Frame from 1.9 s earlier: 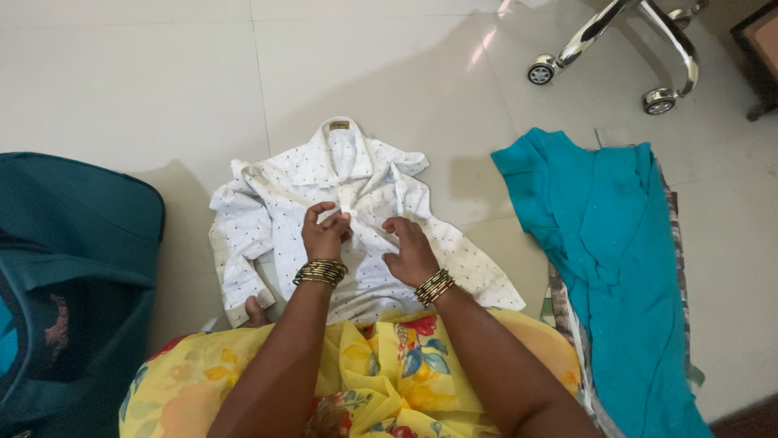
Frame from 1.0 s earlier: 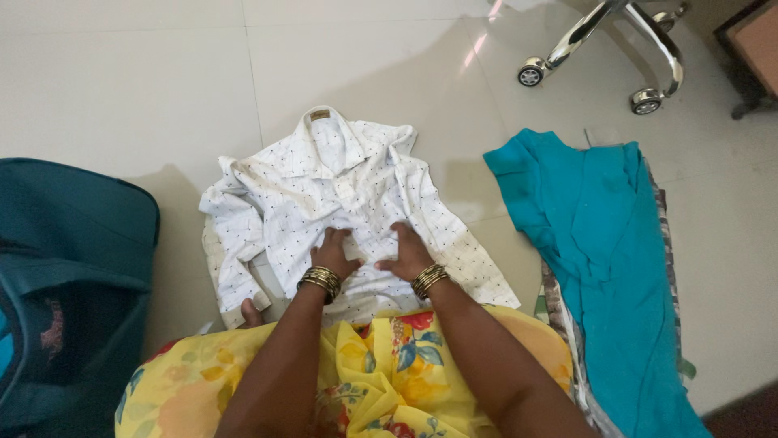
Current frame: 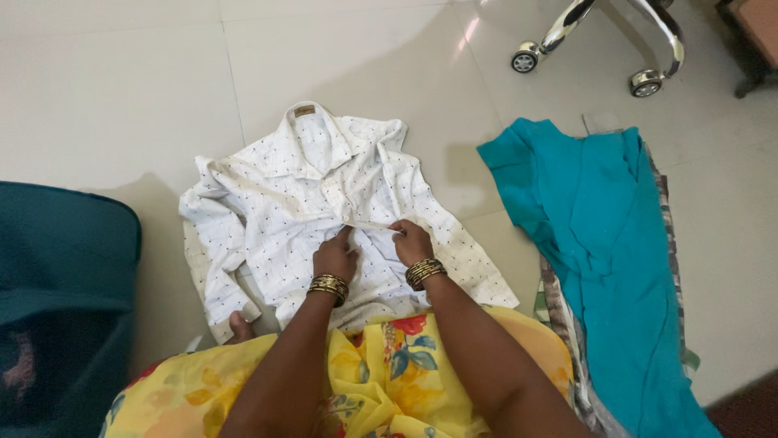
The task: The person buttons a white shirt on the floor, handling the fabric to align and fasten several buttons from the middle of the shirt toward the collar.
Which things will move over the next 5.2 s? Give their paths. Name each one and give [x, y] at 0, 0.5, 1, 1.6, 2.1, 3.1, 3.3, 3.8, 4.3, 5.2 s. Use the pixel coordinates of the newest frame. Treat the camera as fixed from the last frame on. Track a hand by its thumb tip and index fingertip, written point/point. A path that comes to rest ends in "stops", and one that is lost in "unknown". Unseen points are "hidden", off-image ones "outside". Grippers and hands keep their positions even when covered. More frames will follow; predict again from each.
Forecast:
left hand: [356, 254]/[352, 228] [353, 237]/[347, 235] [355, 238]/[350, 231] [335, 269]/[333, 264] [359, 265]/[357, 260] [358, 259]/[356, 256] [357, 259]/[355, 255] [359, 255]/[359, 257] [356, 254]/[348, 258] [340, 245]/[332, 243]
right hand: [393, 237]/[391, 230] [377, 240]/[377, 233] [369, 242]/[370, 236] [371, 245]/[366, 239] [374, 262]/[368, 241] [366, 256]/[366, 231] [366, 257]/[369, 232] [361, 265]/[367, 238] [359, 269]/[360, 241] [380, 244]/[384, 225]

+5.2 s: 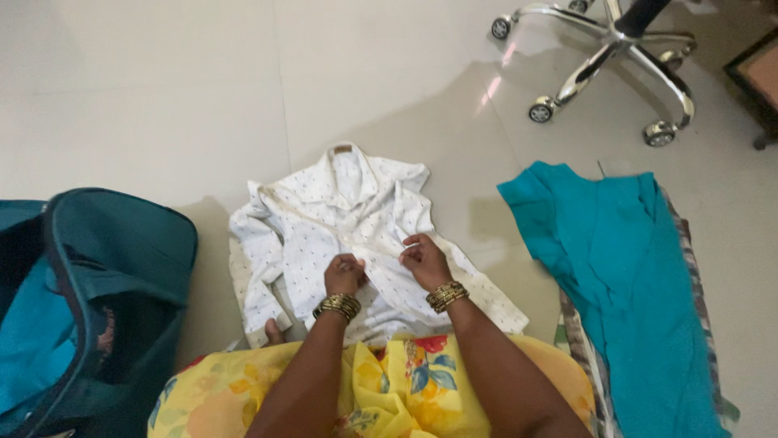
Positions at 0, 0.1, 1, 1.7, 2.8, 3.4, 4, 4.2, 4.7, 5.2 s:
white dotted long-sleeved shirt: [362, 245] [357, 244] [357, 215] [361, 224] [358, 219] [363, 227] [360, 224] stops
left hand: [364, 263]/[357, 261] [358, 264]/[351, 261] [364, 226]/[346, 204] [382, 324]/[383, 292] [389, 255]/[385, 249] [375, 273]/[371, 273] [394, 265]/[391, 263] stops
right hand: [401, 262]/[405, 246] [404, 270]/[407, 250] [393, 221]/[399, 199] [426, 262]/[423, 253] [399, 258]/[402, 252] [400, 256]/[406, 254] [396, 264]/[399, 260] [395, 264]/[398, 261] [396, 264]/[398, 260] [398, 258]/[397, 261]

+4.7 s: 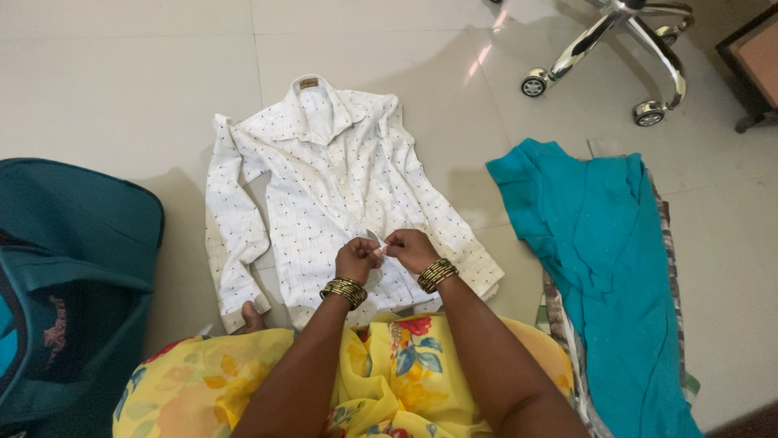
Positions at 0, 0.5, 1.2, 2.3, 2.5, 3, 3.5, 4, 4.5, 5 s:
left hand: [378, 250]/[376, 247] [377, 249]/[377, 247] [379, 248]/[373, 252] [375, 250]/[366, 239] [374, 248]/[365, 237] [356, 238]/[347, 227] [378, 262]/[381, 259] [388, 270]/[387, 264] stops
right hand: [386, 250]/[388, 246] [389, 243]/[387, 246] [380, 255]/[386, 253] [382, 252]/[385, 249] [384, 251]/[385, 247] [382, 278]/[386, 256] [400, 259]/[400, 251] [396, 267]/[394, 253] [397, 262]/[396, 247] [389, 276]/[393, 259]

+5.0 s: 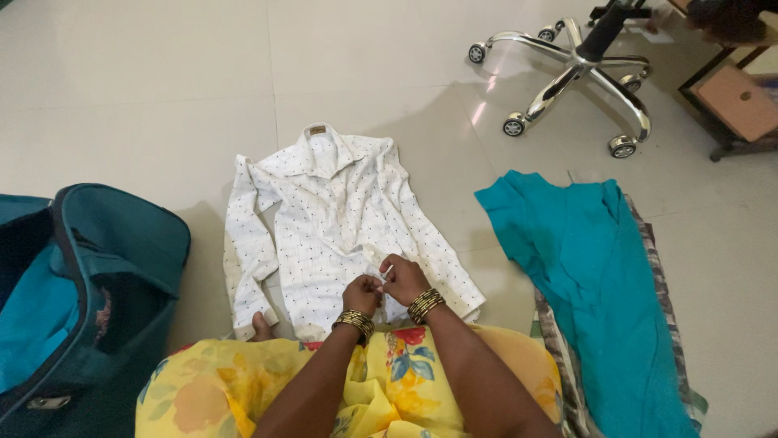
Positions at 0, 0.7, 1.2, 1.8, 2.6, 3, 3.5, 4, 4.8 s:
left hand: [381, 289]/[381, 287] [383, 287]/[382, 285] [376, 277]/[381, 275] [380, 272]/[376, 276] [379, 273]/[371, 268] [378, 273]/[368, 266] [374, 276]/[364, 269] [364, 289]/[359, 283] [350, 272]/[357, 277]
right hand: [382, 288]/[386, 273] [388, 285]/[389, 274] [387, 275]/[390, 260] [381, 272]/[383, 258] [380, 273]/[381, 260] [381, 275]/[383, 261] [420, 258]/[422, 249] [454, 283]/[468, 279] [389, 253]/[391, 232]

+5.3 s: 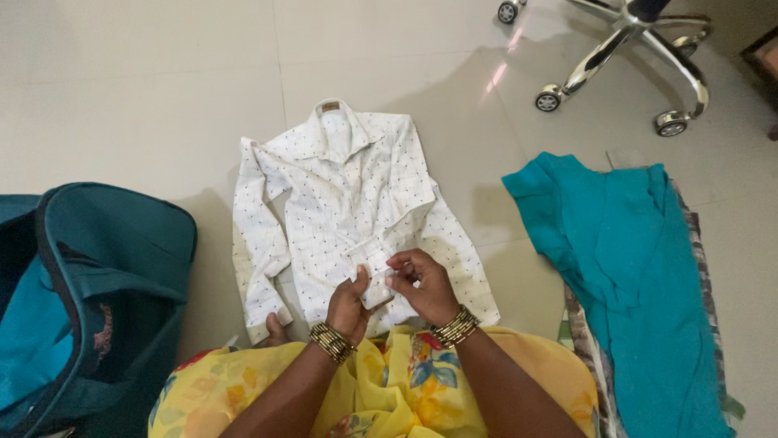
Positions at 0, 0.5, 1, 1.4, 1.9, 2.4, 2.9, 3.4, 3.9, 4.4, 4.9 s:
left hand: [359, 264]/[385, 275] [386, 289]/[385, 279] [385, 298]/[390, 291] [383, 286]/[384, 283] [372, 277]/[371, 267] [375, 279]/[368, 266] [373, 279]/[364, 265] [373, 279]/[365, 266] [376, 290]/[370, 268] [371, 278]/[370, 269] [372, 274]/[359, 262]
right hand: [389, 281]/[392, 264] [391, 279]/[388, 261] [381, 287]/[387, 269] [402, 263]/[401, 261] [394, 278]/[390, 275] [393, 275]/[387, 274] [390, 278]/[385, 275] [395, 270]/[389, 278] [386, 287]/[386, 287] [389, 276]/[397, 273] [376, 284]/[384, 278]

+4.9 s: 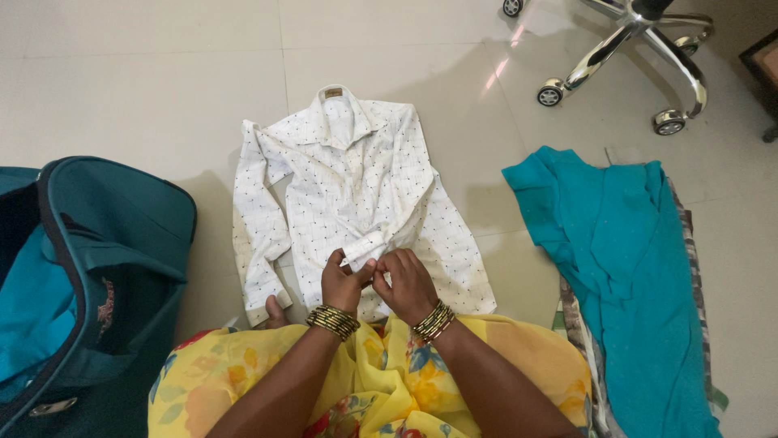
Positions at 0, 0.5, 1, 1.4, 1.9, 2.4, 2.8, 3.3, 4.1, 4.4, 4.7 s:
left hand: [373, 262]/[360, 250] [367, 266]/[347, 251] [372, 263]/[351, 249] [366, 269]/[345, 254] [368, 270]/[347, 253] [374, 264]/[354, 255] [378, 269]/[358, 273] [366, 259]/[363, 281] [379, 280]/[376, 262] [373, 269]/[376, 252] [388, 276]/[375, 256]
right hand: [377, 271]/[384, 265] [375, 277]/[381, 268] [376, 277]/[381, 268] [371, 284]/[373, 274] [375, 283]/[380, 276] [385, 266]/[390, 262] [381, 271]/[387, 264] [378, 280]/[377, 258] [397, 252]/[391, 245] stops

